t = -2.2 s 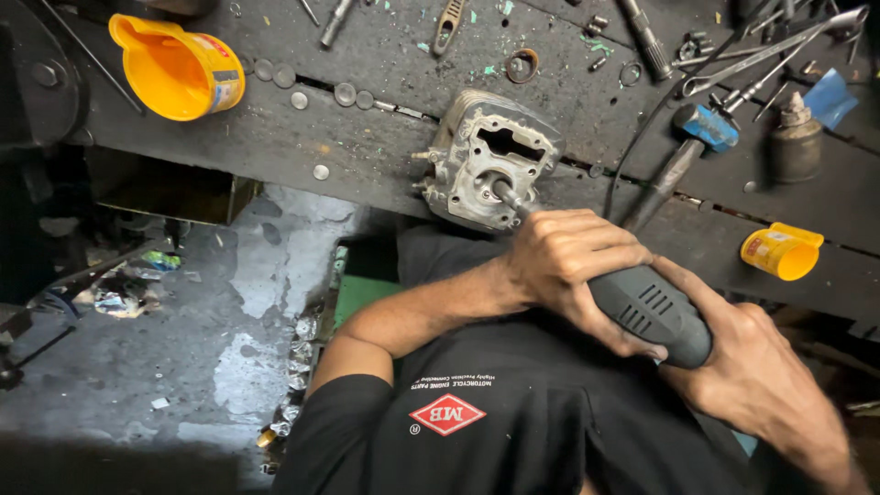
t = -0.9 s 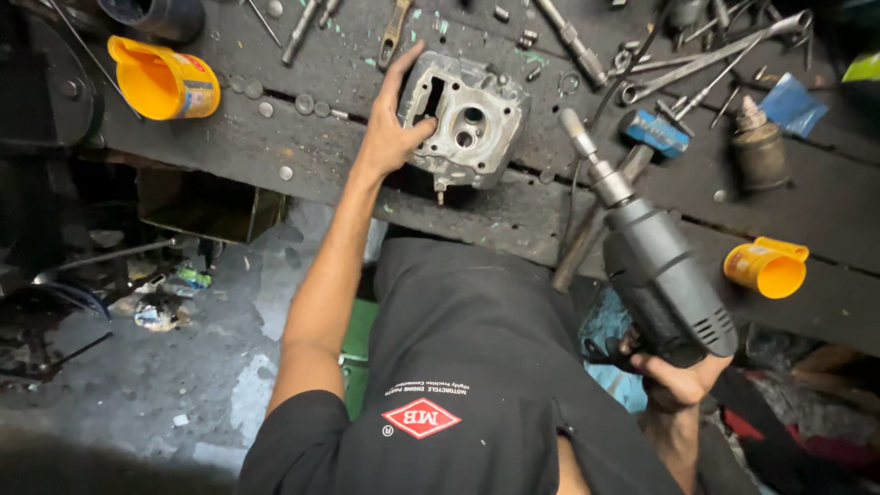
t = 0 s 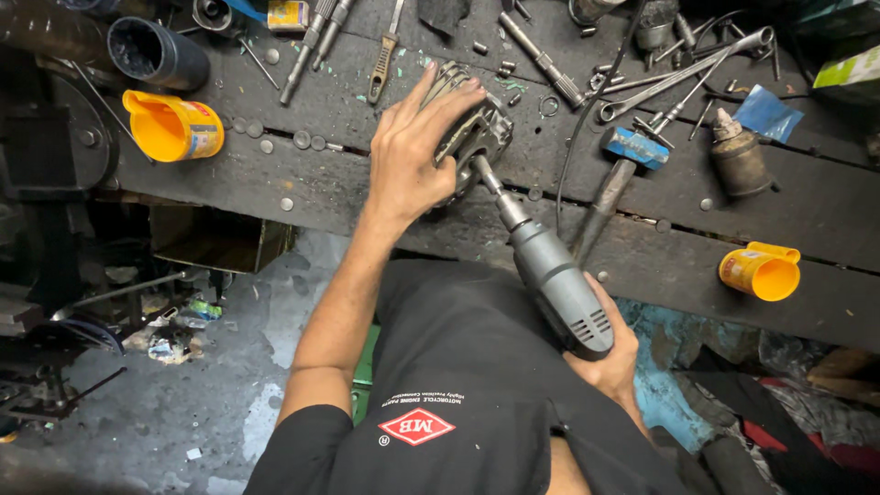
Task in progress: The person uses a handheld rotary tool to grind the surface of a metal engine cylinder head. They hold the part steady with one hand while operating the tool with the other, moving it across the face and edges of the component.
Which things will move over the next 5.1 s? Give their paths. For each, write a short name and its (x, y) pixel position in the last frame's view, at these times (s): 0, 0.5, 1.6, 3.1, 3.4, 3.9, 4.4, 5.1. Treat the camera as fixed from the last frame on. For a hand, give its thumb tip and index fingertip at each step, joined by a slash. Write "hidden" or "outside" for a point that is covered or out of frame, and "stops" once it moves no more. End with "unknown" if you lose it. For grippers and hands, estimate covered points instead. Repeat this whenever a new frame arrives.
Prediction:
metal engine cylinder head: (465, 140) (465, 140) (456, 156) (494, 109) (474, 78) (469, 40) (503, 94) (488, 166)
gray electric drill with grinding bit: (554, 278) (554, 276) (582, 290) (569, 219) (550, 191) (533, 181) (611, 108) (651, 231)
left hand: (436, 154)/(475, 92) (433, 154)/(471, 92) (433, 157)/(473, 129) (481, 79)/(516, 60) (475, 49)/(499, 31) (445, 4)/outside (469, 116)/(434, 76) (477, 218)/(458, 152)
right hand: (570, 349)/(589, 277) (570, 342)/(580, 269) (590, 357)/(614, 291) (493, 254)/(475, 193) (497, 234)/(484, 174) (526, 221)/(514, 168) (571, 226)/(567, 179) (669, 308)/(665, 268)

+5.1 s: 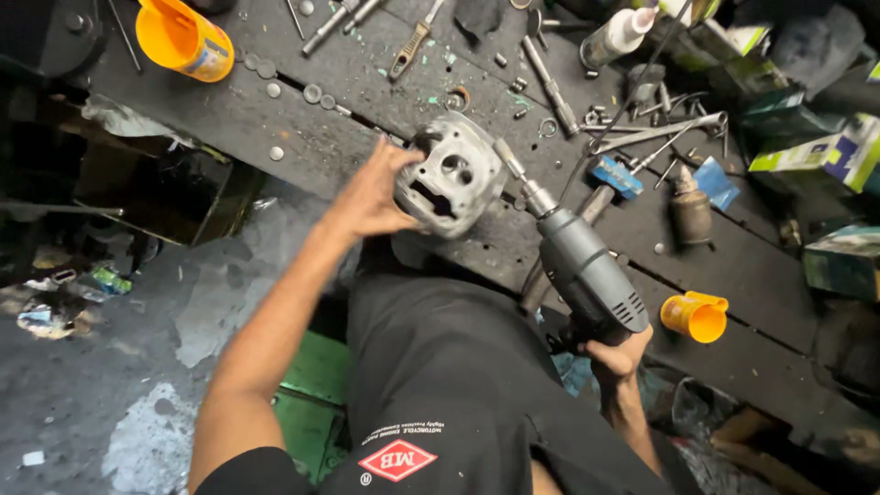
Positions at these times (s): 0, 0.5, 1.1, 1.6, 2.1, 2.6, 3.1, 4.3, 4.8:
metal engine cylinder head: (451, 176) (490, 141) stops
gray electric drill with grinding bit: (584, 268) (573, 244) (573, 245) (572, 249) (569, 252) (586, 275) (594, 271) (583, 270) (597, 271)
left hand: (430, 225)/(425, 154) (546, 267)/(560, 230) (592, 290)/(575, 233) (581, 291)/(579, 232) (582, 294)/(578, 235) (598, 317)/(597, 255) (610, 312)/(596, 253) (596, 309)/(595, 252) (607, 312)/(611, 251)
right hand: (593, 342)/(592, 304) (570, 310)/(579, 271) (578, 311)/(576, 276) (570, 309)/(574, 277) (566, 308)/(574, 280) (575, 334)/(578, 303) (578, 334)/(578, 300) (569, 339)/(575, 303) (582, 338)/(586, 304)

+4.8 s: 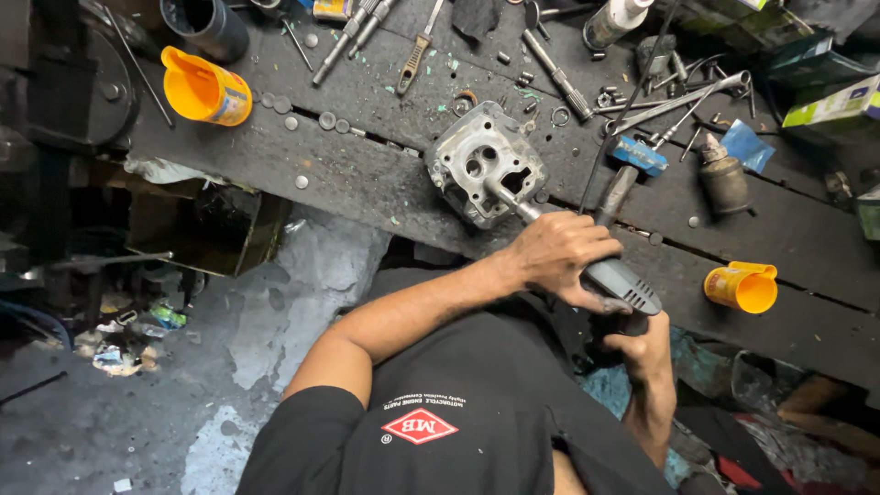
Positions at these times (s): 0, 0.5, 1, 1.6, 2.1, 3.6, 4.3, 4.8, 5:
metal engine cylinder head: (484, 164) (484, 164) (478, 161) (481, 147) (477, 139) (459, 138) (455, 126) stops
gray electric drill with grinding bit: (605, 272) (606, 255) (599, 153) (523, 289) (537, 254) (547, 230) (574, 205) (455, 4) (588, 59)
left hand: (616, 311)/(611, 251) (590, 254)/(604, 199) (436, 210)/(442, 116) (441, 228)/(430, 176) (422, 182)/(468, 91) (431, 204)/(412, 137) (437, 195)/(412, 133) (436, 185)/(409, 124) (435, 179)/(416, 127)
right hand: (605, 341)/(604, 307) (629, 321)/(621, 284) (668, 195)/(657, 165) (515, 351)/(556, 291) (538, 326)/(567, 257) (563, 298)/(572, 251) (602, 275)/(595, 233) (489, 60)/(499, 50) (446, 122)/(464, 107)

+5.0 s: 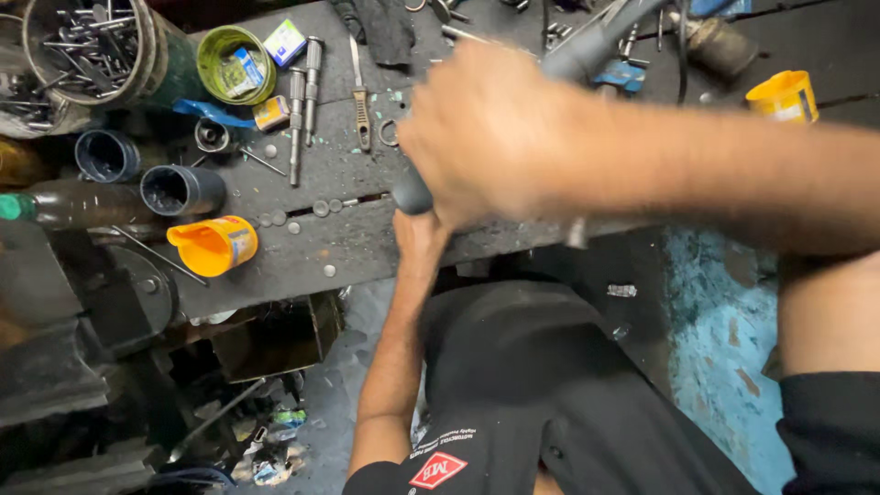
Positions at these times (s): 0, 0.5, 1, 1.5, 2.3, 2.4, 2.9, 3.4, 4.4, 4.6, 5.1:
metal engine cylinder head: (469, 143) (469, 128) (521, 157) (518, 167) (514, 182) (517, 189) (455, 159) (460, 152) (482, 134) (479, 129) (477, 145)
gray electric drill with grinding bit: (584, 52) (672, 203) (688, 213) (647, 149) (737, 161) (803, 183) (680, 284) (576, 265) (545, 255) (561, 259) (612, 226)
left hand: (469, 202)/(429, 165) (504, 190)/(461, 188) (517, 220)/(472, 146) (512, 230)/(456, 165) (484, 163)/(475, 131) (506, 145)/(502, 117) (437, 199)/(411, 187) (432, 102)/(413, 83) (471, 86)/(443, 73) (468, 82)/(445, 62) (484, 107)/(454, 72)
right hand: (471, 180)/(479, 153) (699, 272)/(708, 196) (715, 283)/(714, 252) (724, 202)/(694, 135) (653, 273)/(629, 181) (665, 296)/(667, 205) (665, 340)/(689, 285) (585, 315)/(593, 265) (522, 292)/(536, 265) (536, 291)/(547, 258) (620, 268)/(609, 225)

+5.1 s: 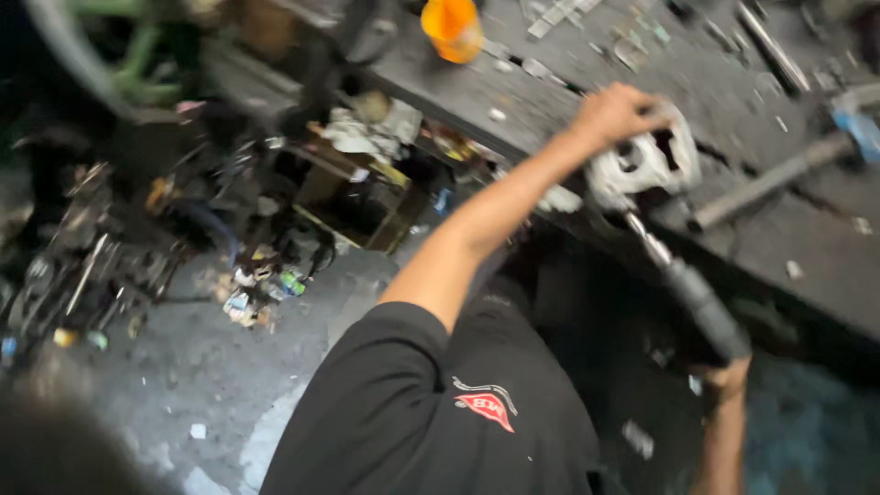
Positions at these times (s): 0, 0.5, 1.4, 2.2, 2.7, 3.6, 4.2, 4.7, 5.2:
metal engine cylinder head: (643, 161) (652, 158) (665, 155) (667, 157) (657, 157) (665, 155) stops
gray electric drill with grinding bit: (704, 309) (677, 308) (628, 302) (665, 311) (729, 300) (627, 295) (629, 287) (622, 296) (606, 296)
left hand: (676, 125)/(666, 102) (685, 113)/(662, 99) (689, 105)/(661, 95) (690, 109)/(666, 93) (697, 114)/(680, 96) (700, 109)/(675, 96) (697, 114)/(670, 98) (699, 111)/(673, 96) (704, 108)/(674, 94)
right hand: (687, 354)/(702, 309) (656, 358)/(664, 330) (590, 329)/(590, 325) (662, 389)/(715, 321) (718, 362)/(727, 317) (597, 335)/(595, 331) (593, 319)/(592, 314) (583, 316)/(594, 310) (577, 316)/(621, 309)

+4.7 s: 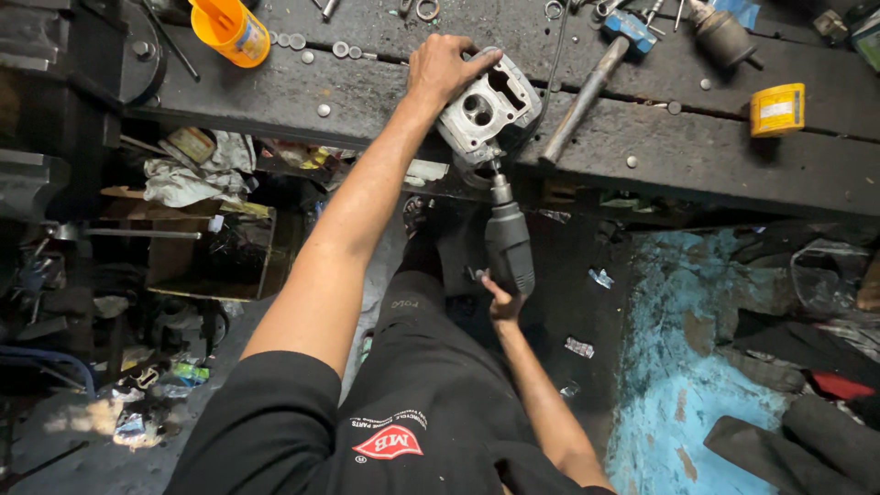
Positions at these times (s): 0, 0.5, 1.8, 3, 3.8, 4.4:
gray electric drill with grinding bit: (509, 246) (494, 252) (505, 245) (553, 257) (531, 266) (497, 245)
left hand: (500, 56)/(475, 49) (502, 52)/(475, 48) (505, 50)/(478, 43) (483, 42)/(466, 49) (478, 41)/(469, 43) (475, 39)/(464, 42)
right hand: (484, 278)/(491, 268) (477, 281)/(511, 258) (489, 277)/(517, 252) (540, 309)/(547, 300) (516, 311)/(518, 296) (470, 281)/(469, 279)

